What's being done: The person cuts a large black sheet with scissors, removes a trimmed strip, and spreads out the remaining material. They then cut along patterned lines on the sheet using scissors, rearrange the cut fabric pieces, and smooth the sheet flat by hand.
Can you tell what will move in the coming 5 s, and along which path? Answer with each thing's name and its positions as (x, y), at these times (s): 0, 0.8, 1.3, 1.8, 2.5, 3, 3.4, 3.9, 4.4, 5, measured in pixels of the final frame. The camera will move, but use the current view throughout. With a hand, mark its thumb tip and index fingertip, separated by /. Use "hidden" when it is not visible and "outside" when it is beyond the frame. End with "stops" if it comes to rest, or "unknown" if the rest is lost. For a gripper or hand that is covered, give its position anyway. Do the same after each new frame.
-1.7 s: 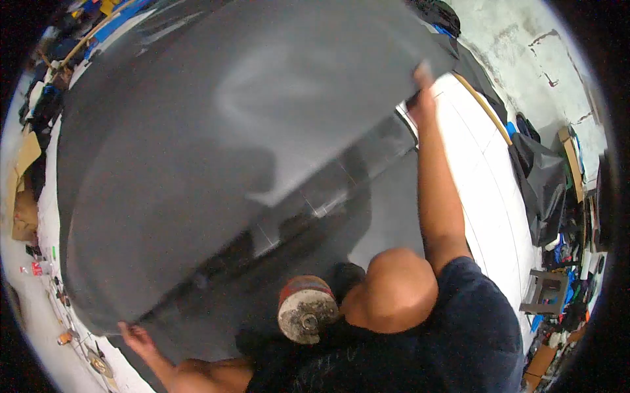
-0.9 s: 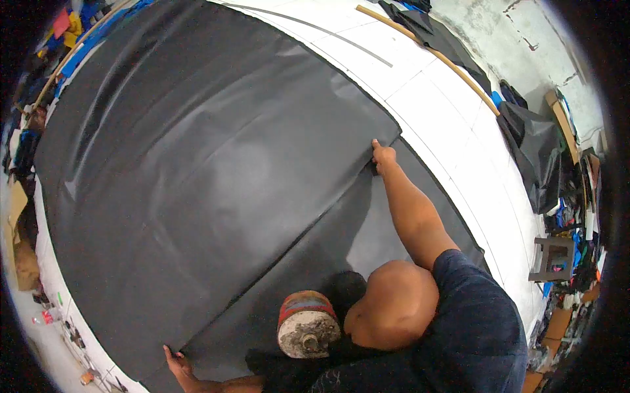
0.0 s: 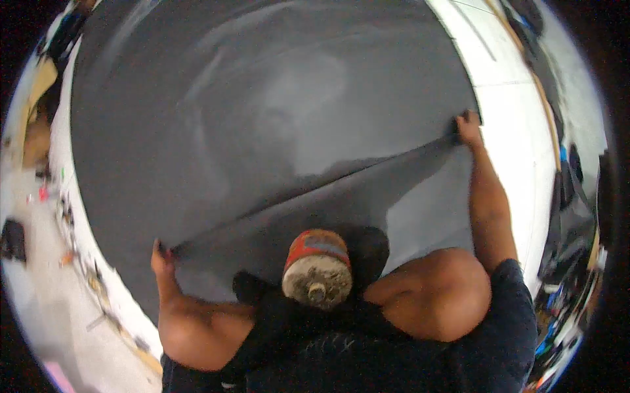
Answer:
large black vinyl sheet: (266, 93) (162, 144) (155, 152) (211, 11) stops
red can weight with cement top: (317, 270) (317, 270) (317, 270) (317, 270) (318, 273) (314, 238) (288, 150) (286, 144) stops
left hand: (158, 242)/(160, 240) (134, 255)/(141, 257) (139, 249)/(137, 260) (145, 241)/(129, 240) (205, 234)/(192, 215) (203, 238)/(190, 217) (204, 239)/(189, 216) (172, 266)/(169, 209) unknown
right hand: (456, 117)/(466, 109) (353, 180)/(357, 142) (361, 190)/(361, 143) (360, 192)/(362, 143) (335, 304)/(321, 288) (313, 270)/(317, 252) (281, 153)/(294, 137) (443, 223)/(437, 189) unknown

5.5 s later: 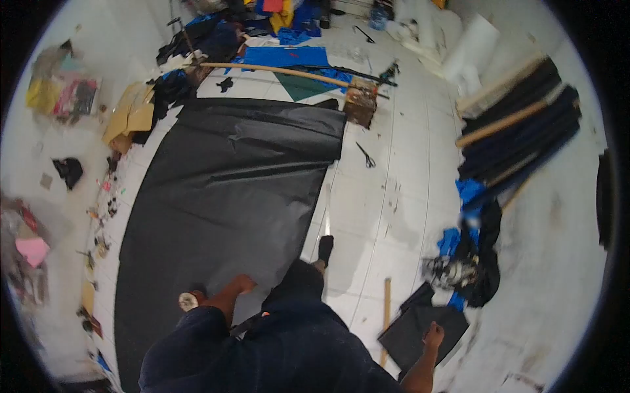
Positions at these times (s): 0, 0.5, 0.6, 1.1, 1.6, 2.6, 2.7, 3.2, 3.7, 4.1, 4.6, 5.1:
large black vinyl sheet: (222, 211) (222, 211) (222, 211) (222, 211) (222, 211) (265, 198) (265, 199) (241, 194) (238, 207) (242, 197) stops
left hand: (249, 286)/(251, 283) (299, 176)/(296, 182) (302, 167)/(298, 174) (382, 171)/(380, 176) (329, 189)/(328, 195) (310, 203)/(302, 209) (310, 202)/(302, 208) (301, 221)/(303, 236) (303, 217)/(300, 230) (288, 196)/(280, 202) (274, 172)/(264, 176) (273, 173)/(262, 177)
right hand: (432, 321)/(429, 326) (386, 193)/(391, 193) (385, 170)/(389, 171) (394, 113)/(398, 114) (326, 140)/(325, 141) (310, 129)/(311, 121) (310, 129)/(311, 121) (310, 130)/(307, 121) (308, 155)/(301, 149) (306, 166)/(297, 161) (292, 168)/(285, 166) (252, 170)/(245, 165)

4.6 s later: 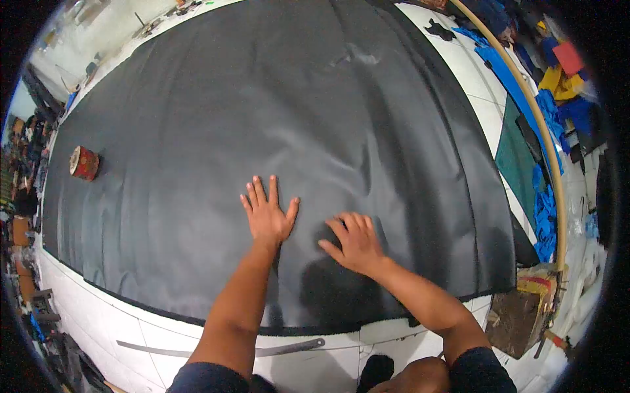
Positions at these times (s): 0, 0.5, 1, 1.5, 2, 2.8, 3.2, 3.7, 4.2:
large black vinyl sheet: (266, 157) (266, 157) (266, 157) (266, 157) (266, 157) (266, 157) (266, 157) (253, 52) (255, 47)
left hand: (296, 199)/(270, 177) (295, 197)/(269, 174) (295, 192)/(273, 174) (265, 48)/(249, 44) stops
right hand: (324, 251)/(326, 224) (278, 137)/(286, 115) (261, 72)/(271, 58) (275, 68)/(281, 65) (302, 15)/(314, 9) unknown

